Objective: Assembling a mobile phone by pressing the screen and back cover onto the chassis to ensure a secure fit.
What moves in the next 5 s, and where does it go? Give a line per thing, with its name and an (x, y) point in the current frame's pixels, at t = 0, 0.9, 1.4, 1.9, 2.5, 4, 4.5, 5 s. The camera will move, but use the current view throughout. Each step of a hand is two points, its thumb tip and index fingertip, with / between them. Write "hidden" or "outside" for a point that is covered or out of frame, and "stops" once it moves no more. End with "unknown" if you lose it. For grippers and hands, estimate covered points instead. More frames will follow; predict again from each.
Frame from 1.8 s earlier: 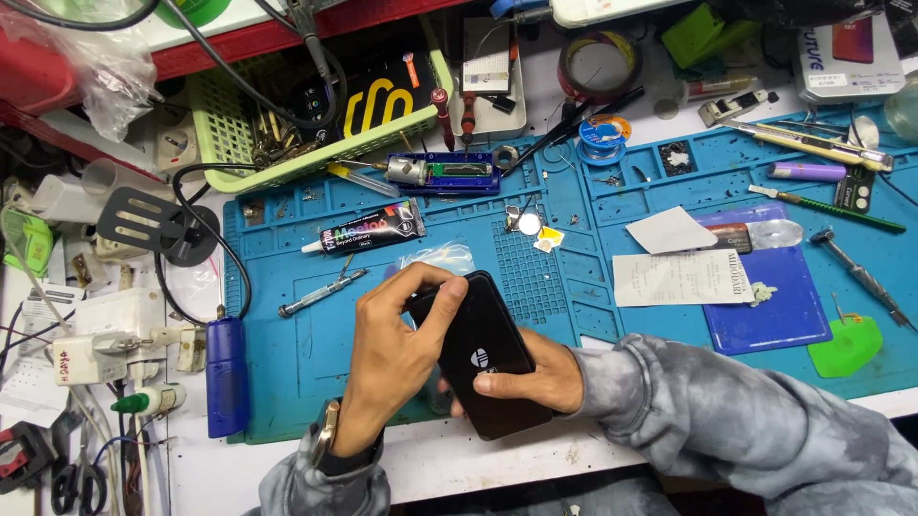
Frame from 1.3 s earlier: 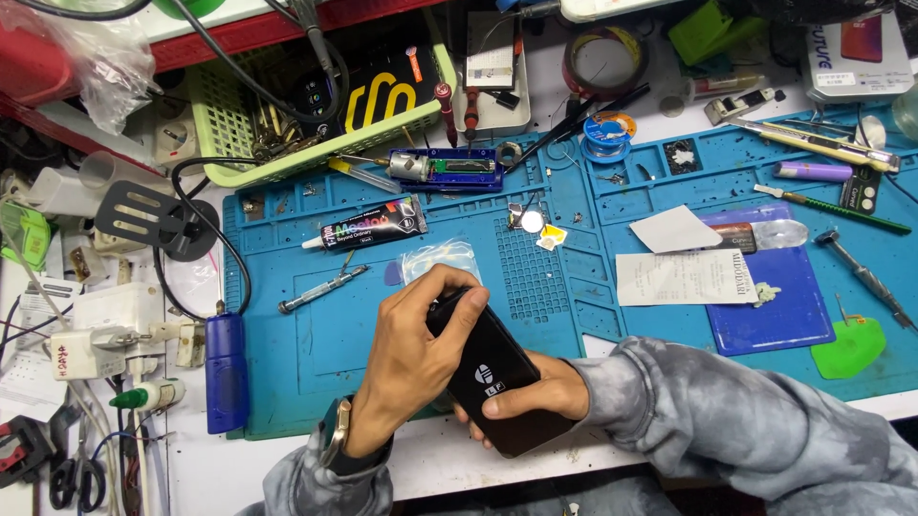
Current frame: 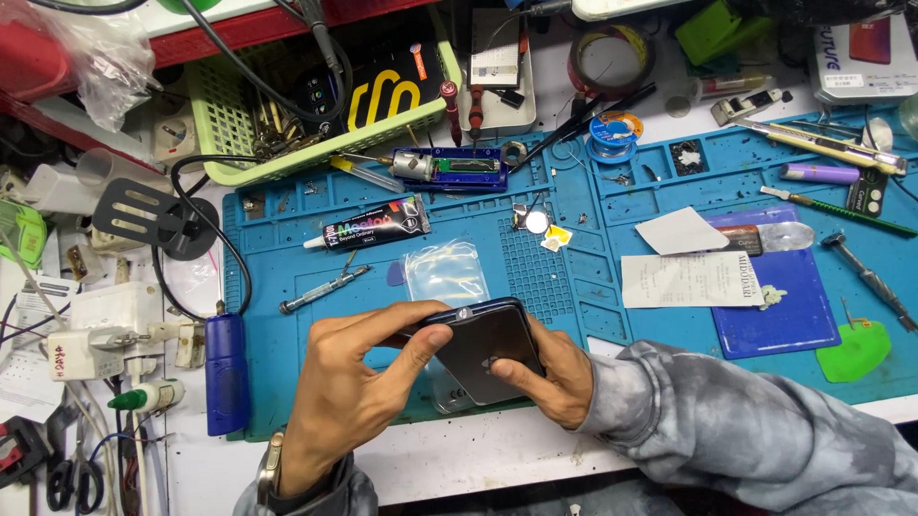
black smartphone: (485, 353) (504, 361) (504, 360) (503, 362) (508, 362) (514, 358) (499, 342) (500, 346)
left hand: (447, 334)/(446, 310) (476, 361)/(483, 322) (476, 364)/(483, 322) (475, 355)/(477, 324) (482, 358)/(481, 329) (505, 360)/(512, 333) (485, 349)/(480, 319) (498, 357)/(493, 335)
right hand: (497, 364)/(483, 322) (535, 339)/(520, 319) (536, 339)/(518, 319) (531, 336)/(512, 319) (519, 349)/(516, 322) (511, 370)/(512, 342) (515, 352)/(514, 335) (510, 357)/(512, 336)

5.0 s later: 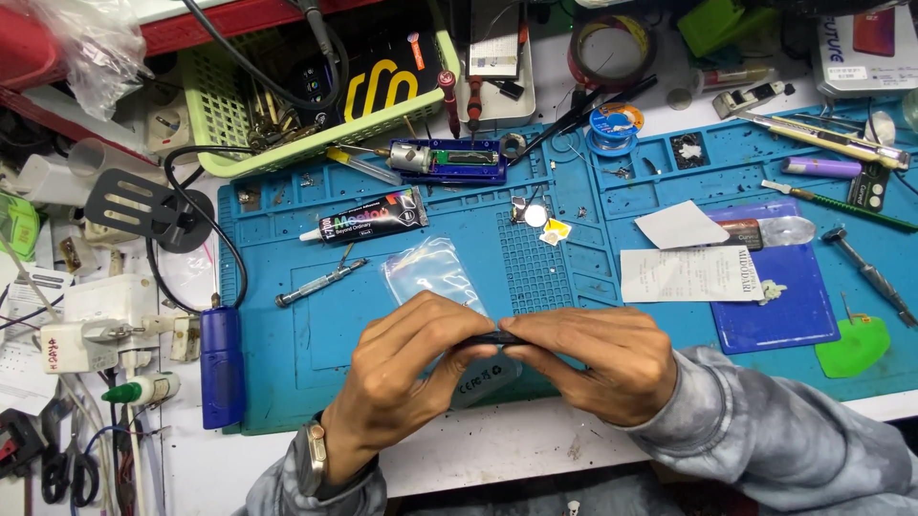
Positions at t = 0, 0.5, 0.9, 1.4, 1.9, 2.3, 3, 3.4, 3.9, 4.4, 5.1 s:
black smartphone: (496, 340) (496, 330) (502, 336) (507, 328) (497, 323) (505, 333) (508, 335) (503, 331) (512, 343) (507, 340) (516, 347)
left hand: (494, 351)/(490, 329) (477, 339)/(476, 317) (495, 336)/(494, 321) (504, 332)/(503, 310) (491, 328)/(487, 310) (498, 336)/(498, 316) (502, 336)/(502, 320) (493, 335)/(493, 325) (515, 346)/(509, 328) (506, 347)/(499, 328) (516, 353)/(509, 331)
right hand: (507, 351)/(509, 330) (516, 340)/(519, 317) (508, 347)/(510, 324) (515, 341)/(519, 312) (516, 337)/(520, 308) (509, 344)/(517, 315) (507, 353)/(514, 318) (522, 352)/(529, 313) (523, 351)/(531, 325) (537, 350)/(537, 319) (544, 359)/(539, 333)

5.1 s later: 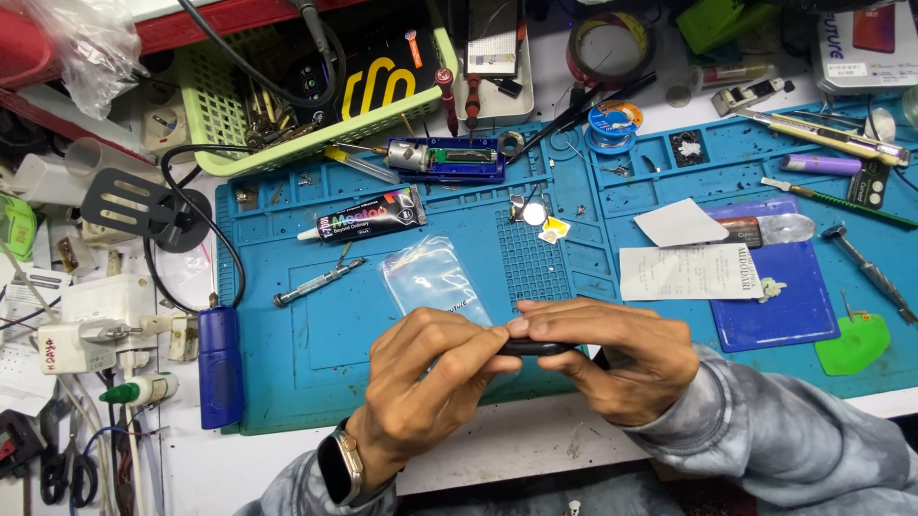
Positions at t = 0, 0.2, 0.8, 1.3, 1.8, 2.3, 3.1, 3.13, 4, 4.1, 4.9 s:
black smartphone: (514, 347) (511, 327) (521, 349) (522, 359) (465, 335) (489, 327) (496, 284) (495, 284) (485, 300) (486, 305) (478, 301)
left hand: (514, 353)/(507, 331) (492, 340)/(484, 314) (497, 364)/(489, 341) (497, 366)/(493, 346) (433, 311)/(440, 294) (447, 303)/(449, 280) (462, 287)/(465, 282) (462, 287)/(464, 281) (467, 298)/(479, 295) (469, 301)/(481, 300) (452, 301)/(458, 291)
right hand: (542, 358)/(536, 332) (597, 329)/(588, 302) (534, 364)/(541, 333) (536, 376)/(544, 343) (500, 343)/(487, 311) (496, 332)/(491, 289) (509, 262)/(514, 246) (509, 259)/(514, 244) (493, 305)/(484, 290) (488, 310)/(481, 301) (496, 298)/(487, 288)

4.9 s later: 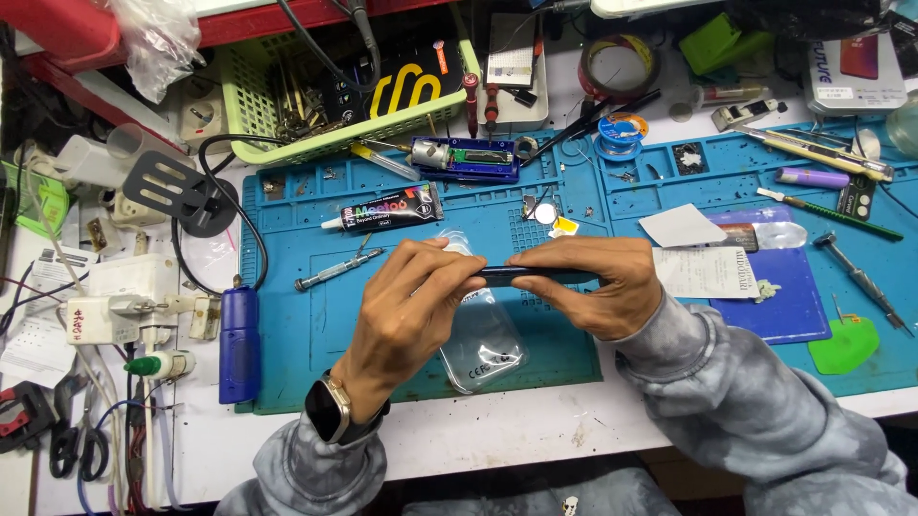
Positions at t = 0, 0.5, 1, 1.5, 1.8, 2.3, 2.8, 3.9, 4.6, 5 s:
black smartphone: (502, 274) (500, 281) (492, 276) (491, 276) (491, 272) (491, 276) (499, 292) (496, 294) (513, 290) (500, 298)
left hand: (480, 271)/(485, 263) (483, 276)/(491, 273) (471, 275)/(476, 269) (471, 275)/(473, 270) (464, 269)/(466, 257) (456, 270)/(461, 260) (490, 293)/(496, 290) (477, 301)/(476, 288) (486, 305)/(480, 267) (453, 264)/(457, 242)
right hand: (517, 274)/(510, 263) (512, 283)/(505, 275) (519, 277)/(513, 270) (519, 279)/(510, 268) (528, 270)/(517, 261) (523, 273)/(514, 263) (507, 293)/(494, 287) (554, 287)/(552, 272) (548, 266)/(550, 248) (519, 270)/(506, 258)

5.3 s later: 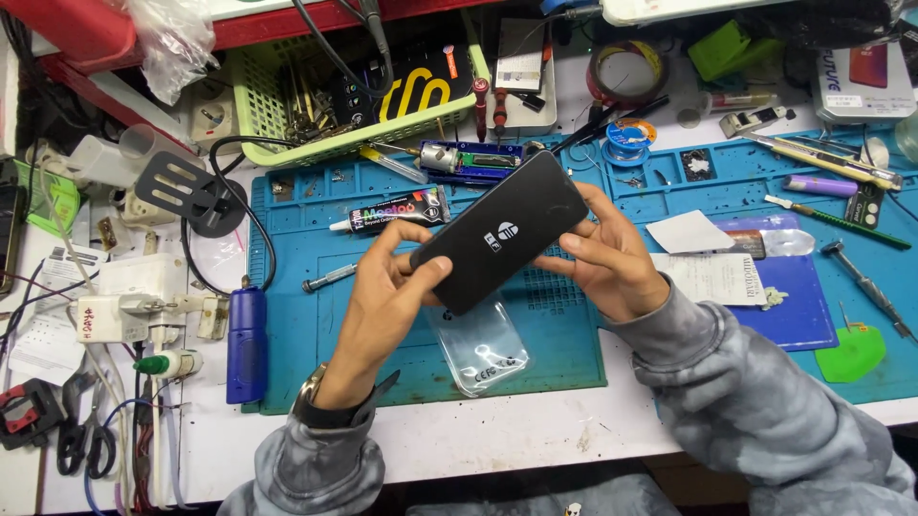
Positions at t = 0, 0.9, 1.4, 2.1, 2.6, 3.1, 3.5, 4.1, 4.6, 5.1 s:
black smartphone: (501, 232) (495, 268) (495, 265) (496, 264) (496, 265) (495, 265) (496, 265) (495, 266) (496, 269) (518, 297)
left hand: (445, 261)/(439, 245) (482, 261)/(497, 233) (459, 256)/(484, 237) (495, 279)/(491, 223) (527, 339)/(484, 227) (520, 341)/(479, 230) (524, 336)/(478, 225) (525, 333)/(477, 221) (527, 344)/(484, 231) (530, 391)/(519, 250)
right hand: (566, 240)/(554, 191) (537, 284)/(533, 208) (540, 269)/(531, 207) (539, 271)/(529, 210) (538, 275)/(530, 212) (535, 281)/(533, 216) (540, 278)/(537, 216) (537, 276)/(536, 215) (540, 282)/(536, 215) (542, 340)/(539, 211)

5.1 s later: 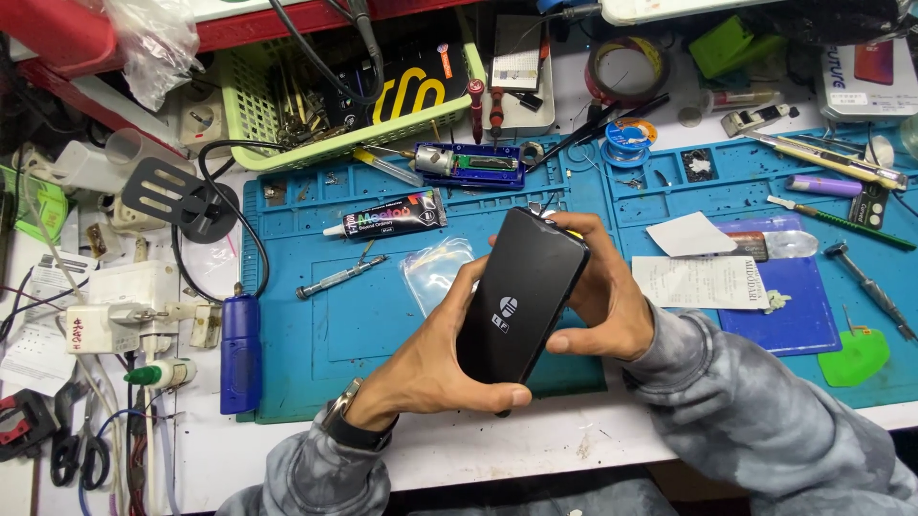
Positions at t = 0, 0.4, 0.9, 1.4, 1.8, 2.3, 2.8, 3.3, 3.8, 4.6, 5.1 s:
black smartphone: (516, 308) (529, 315) (531, 318) (525, 321) (528, 325) (521, 310) (510, 280) (507, 280) (501, 278) (520, 330) (526, 344)
left hand: (529, 407)/(517, 258) (532, 399)/(521, 250) (530, 405)/(519, 254) (527, 410)/(529, 260) (532, 412)/(534, 260) (533, 396)/(528, 266) (548, 350)/(492, 263) (545, 344)/(489, 260) (506, 300)/(483, 247) (501, 345)/(489, 325) (519, 355)/(515, 331)
right hand: (541, 353)/(537, 218) (558, 359)/(510, 242) (558, 363)/(514, 243) (557, 366)/(514, 248) (566, 374)/(520, 253) (549, 348)/(519, 240) (523, 310)/(564, 335) (522, 309)/(557, 339) (536, 296)/(548, 282) (534, 351)/(549, 316) (531, 360)/(539, 325)

